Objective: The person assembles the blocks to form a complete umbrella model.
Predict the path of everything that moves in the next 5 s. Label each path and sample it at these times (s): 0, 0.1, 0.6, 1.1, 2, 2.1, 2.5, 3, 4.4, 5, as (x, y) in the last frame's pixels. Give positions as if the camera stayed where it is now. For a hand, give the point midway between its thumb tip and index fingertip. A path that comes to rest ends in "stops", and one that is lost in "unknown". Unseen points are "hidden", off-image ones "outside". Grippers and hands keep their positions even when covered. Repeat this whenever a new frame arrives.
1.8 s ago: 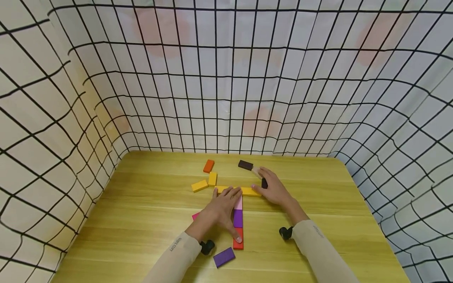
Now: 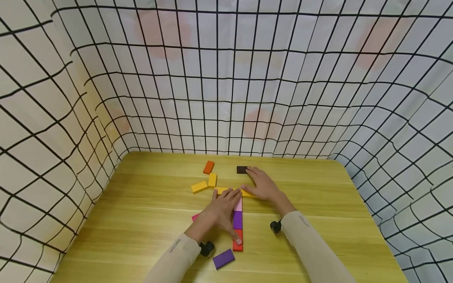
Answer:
right hand: (247, 177) (248, 177) (249, 176) (250, 175) (257, 181) stops

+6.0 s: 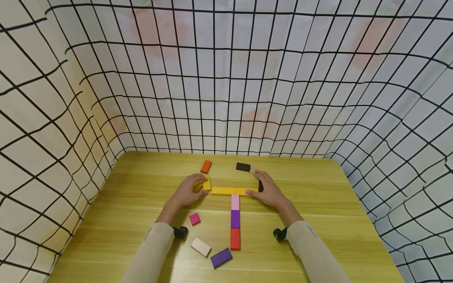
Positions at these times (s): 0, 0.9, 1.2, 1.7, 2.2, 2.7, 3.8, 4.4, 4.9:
short yellow block: (197, 187) (197, 187) (197, 187) (197, 187) (195, 188) (199, 178) (212, 170) stops
left hand: (211, 186) (210, 186) (211, 185) (204, 186) (200, 189) (203, 180) (215, 170) stops

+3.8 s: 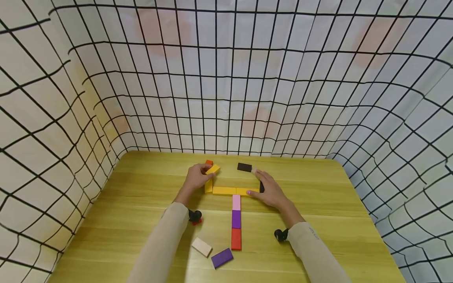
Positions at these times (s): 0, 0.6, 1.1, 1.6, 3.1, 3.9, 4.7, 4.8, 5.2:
orange block: (209, 163) (209, 163) (209, 163) (209, 163) (206, 166) (206, 165) (221, 163) (222, 162) (227, 163)
left hand: (217, 170) (218, 170) (216, 170) (217, 170) (208, 168) (207, 168) (222, 165) (223, 165) (228, 164)

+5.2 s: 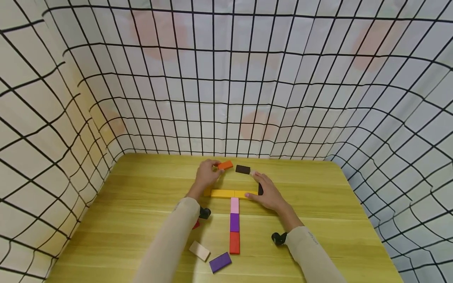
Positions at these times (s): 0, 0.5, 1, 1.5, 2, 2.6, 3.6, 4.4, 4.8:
left hand: (226, 166) (228, 169) (228, 169) (221, 171) (217, 171) (218, 172) (226, 170) stops

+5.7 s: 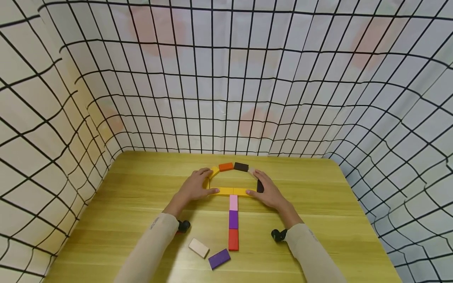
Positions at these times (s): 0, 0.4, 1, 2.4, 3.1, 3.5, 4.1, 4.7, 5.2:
small magenta square block: (187, 225) (182, 225) (176, 225) hidden (176, 226) stops
left hand: (219, 180) (218, 180) (209, 184) (209, 204) (228, 243) (230, 256) (230, 256) (233, 256) (233, 253)

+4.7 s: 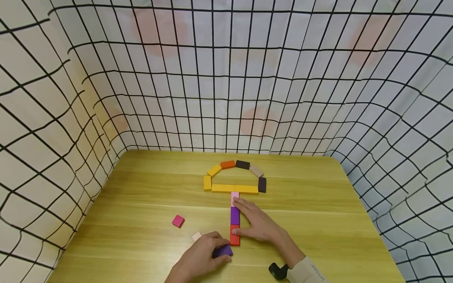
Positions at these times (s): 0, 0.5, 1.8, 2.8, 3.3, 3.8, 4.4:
cream block: (197, 237) (197, 237) (197, 237) (197, 237) (200, 240) (203, 243) (204, 242)
left hand: (235, 250) (235, 248) (235, 250) (236, 250) (234, 242) (215, 238) (210, 242)

